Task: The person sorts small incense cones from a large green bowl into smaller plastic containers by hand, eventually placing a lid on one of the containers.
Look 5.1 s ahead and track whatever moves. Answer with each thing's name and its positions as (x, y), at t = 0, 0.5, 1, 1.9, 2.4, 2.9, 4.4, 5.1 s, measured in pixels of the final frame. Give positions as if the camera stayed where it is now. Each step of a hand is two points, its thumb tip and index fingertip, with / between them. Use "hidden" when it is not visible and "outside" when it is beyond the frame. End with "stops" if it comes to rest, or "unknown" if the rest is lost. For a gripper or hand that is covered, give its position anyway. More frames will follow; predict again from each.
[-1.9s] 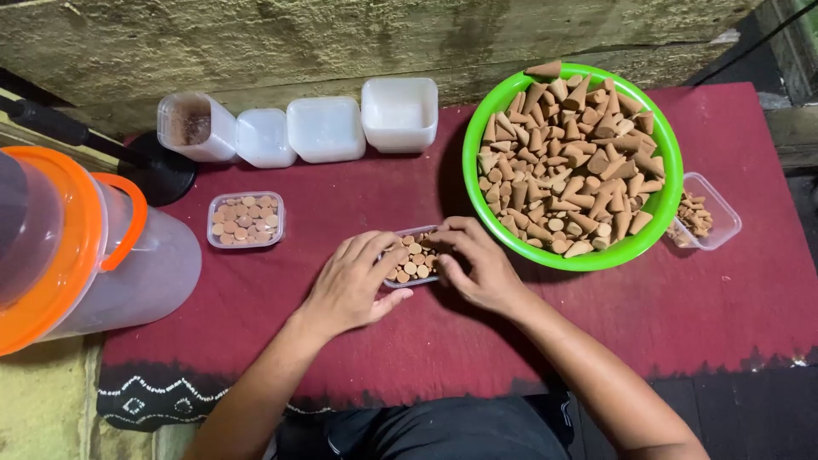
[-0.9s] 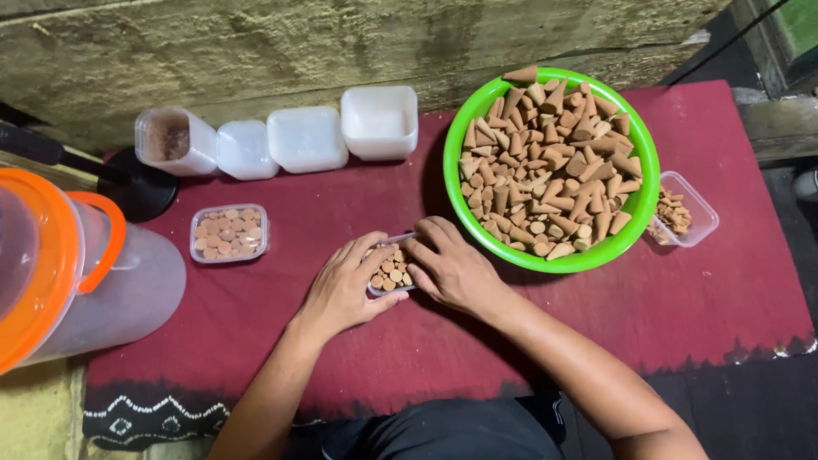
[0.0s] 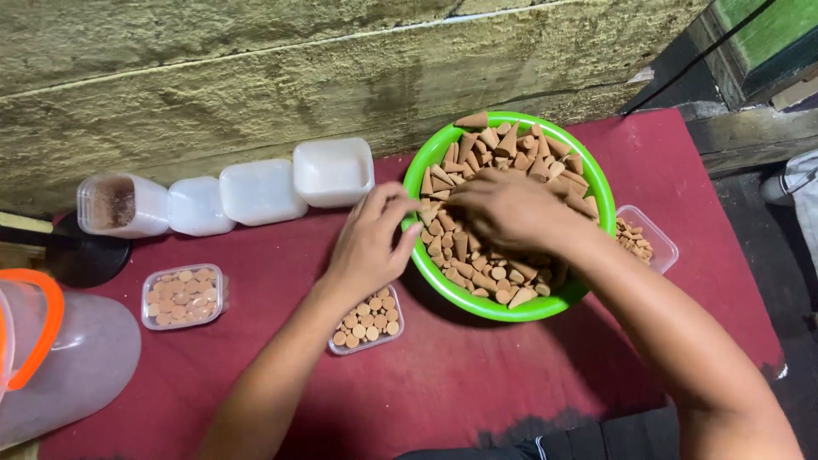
left hand: (420, 222)/(422, 208) (414, 214)/(425, 203) (419, 218)/(434, 235) (409, 212)/(420, 175) (409, 213)/(426, 179) (406, 213)/(427, 192) stops
right hand: (471, 217)/(456, 205) (513, 249)/(494, 244) (477, 213)/(445, 194) (455, 235)/(420, 218) (490, 249)/(473, 240) (495, 198)/(504, 186) (474, 229)/(482, 224) (487, 228)/(499, 224)

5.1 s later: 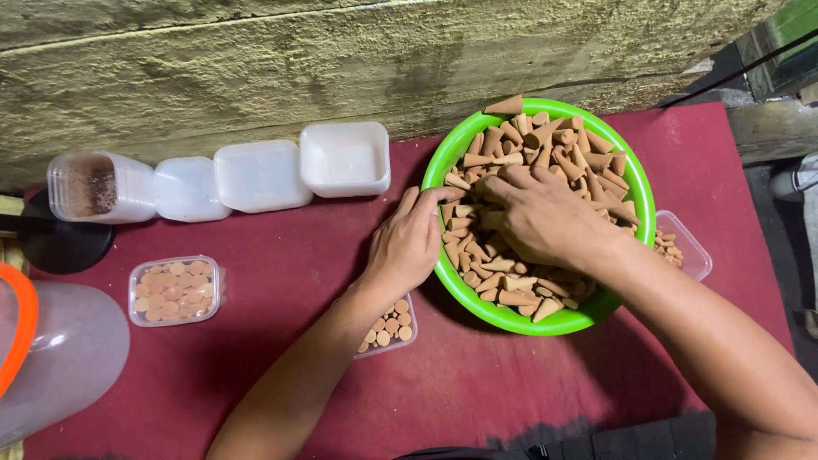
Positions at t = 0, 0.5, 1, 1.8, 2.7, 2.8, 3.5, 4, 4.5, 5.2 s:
left hand: (432, 215)/(453, 194) (432, 216)/(450, 201) (434, 215)/(451, 199) (342, 285)/(334, 305) (337, 330)/(353, 303) (335, 331)/(353, 305) (339, 324)/(355, 302) (342, 322)/(355, 300) stops
right hand: (515, 230)/(527, 225) (480, 225)/(491, 226) (484, 214)/(487, 210) (496, 254)/(499, 244) (346, 344)/(345, 340) (346, 344)/(345, 339) (338, 360)/(339, 351) (331, 362)/(339, 352) (340, 361)/(345, 347) (381, 361)/(354, 343)

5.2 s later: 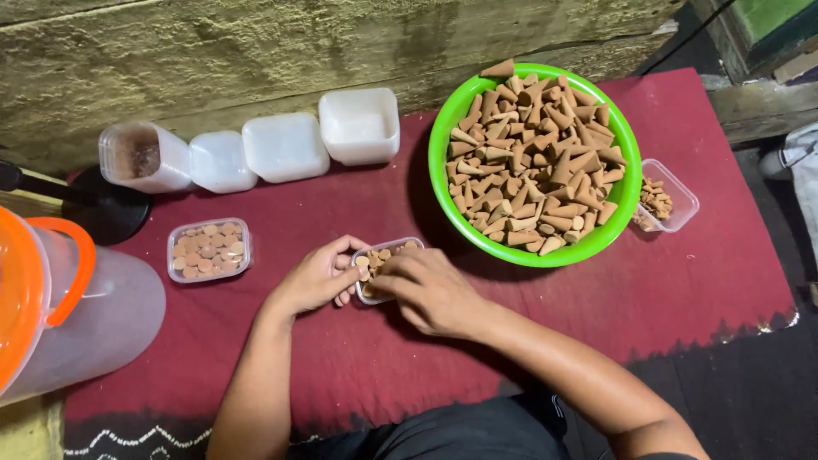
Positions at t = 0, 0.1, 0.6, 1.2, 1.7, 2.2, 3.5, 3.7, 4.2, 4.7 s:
small brown incense cone: hidden hidden hidden hidden hidden hidden (508, 275) (426, 280) (407, 283) hidden
left hand: (364, 271)/(372, 252) (357, 266)/(362, 243) (391, 302)/(391, 286) (380, 305)/(369, 313) (490, 250)/(507, 241) (656, 205)/(659, 198) (402, 226)/(403, 232) (371, 253)/(367, 248) (397, 308)/(402, 285) (400, 301)/(395, 283)
right hand: (398, 295)/(373, 282) (413, 292)/(393, 260) (424, 286)/(414, 274) (471, 295)/(456, 286) (625, 262)/(619, 247) (681, 217)/(687, 204) (516, 279)/(509, 272) (428, 287)/(422, 274) (412, 289)/(413, 285) (414, 288)/(415, 289)

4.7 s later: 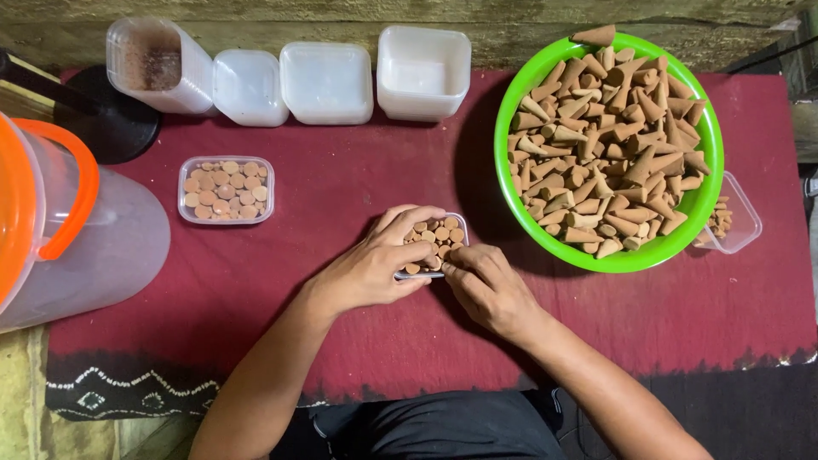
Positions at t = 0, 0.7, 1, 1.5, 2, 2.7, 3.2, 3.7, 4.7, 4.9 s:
left hand: (429, 283)/(429, 264) (419, 297)/(428, 231) (411, 280)/(419, 232) (420, 286)/(424, 272) (431, 293)/(449, 267) (451, 287)/(450, 273) (621, 251)/(618, 245) (707, 252)/(696, 237) (708, 248)/(704, 237) (707, 247)/(706, 236)
right hand: (449, 272)/(449, 273) (453, 277)/(449, 268) (457, 277)/(453, 266) (451, 267)/(445, 266) (472, 277)/(469, 268) (562, 299)/(547, 297) (684, 269)/(688, 252) (736, 231)/(748, 220) (740, 205)/(732, 211) (729, 206)/(723, 211)

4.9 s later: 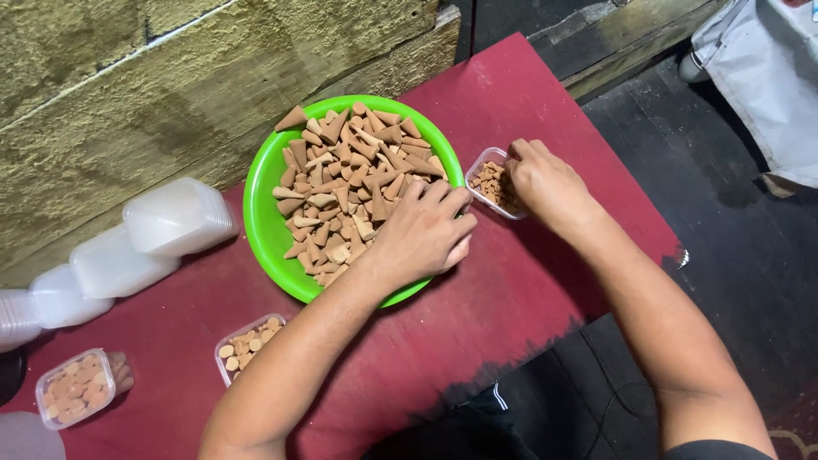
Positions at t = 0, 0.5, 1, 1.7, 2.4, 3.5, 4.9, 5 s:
left hand: (467, 236)/(462, 227) (467, 236)/(465, 227) (459, 236)/(453, 232) (209, 324)/(213, 323) (230, 403)/(222, 332) (221, 393)/(222, 326) (206, 388)/(218, 324) (208, 395)/(216, 326)
right hand: (517, 170)/(520, 175) (506, 189)/(509, 185) (496, 189)/(499, 180) (266, 334)/(267, 323) (244, 337)/(244, 335) (261, 395)/(224, 328) (265, 377)/(249, 327) (269, 372)/(250, 326)

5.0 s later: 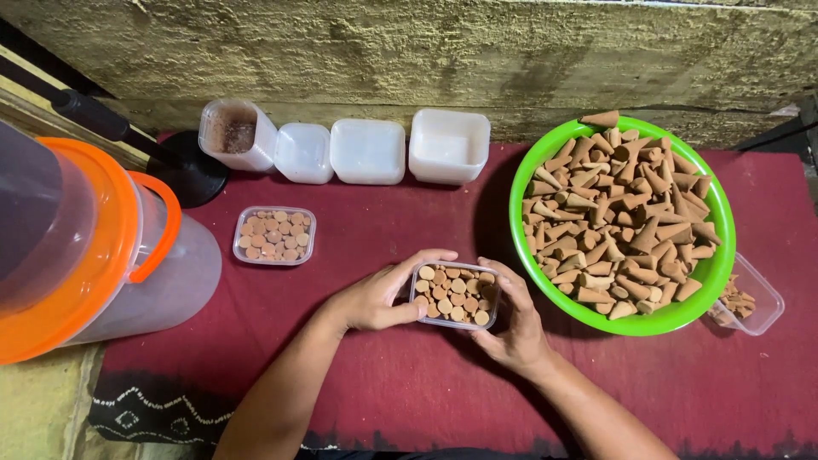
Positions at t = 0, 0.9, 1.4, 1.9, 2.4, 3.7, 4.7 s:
left hand: (425, 314)/(456, 257) (436, 325)/(455, 252) (431, 328)/(456, 257) (437, 335)/(447, 255) (433, 304)/(452, 258) (445, 301)/(457, 266) (445, 287)/(458, 253)
right hand: (461, 323)/(495, 276) (465, 316)/(487, 278) (464, 319)/(457, 313) (470, 316)/(469, 294) (462, 348)/(492, 284) (473, 309)/(465, 272) (470, 310)/(479, 260)

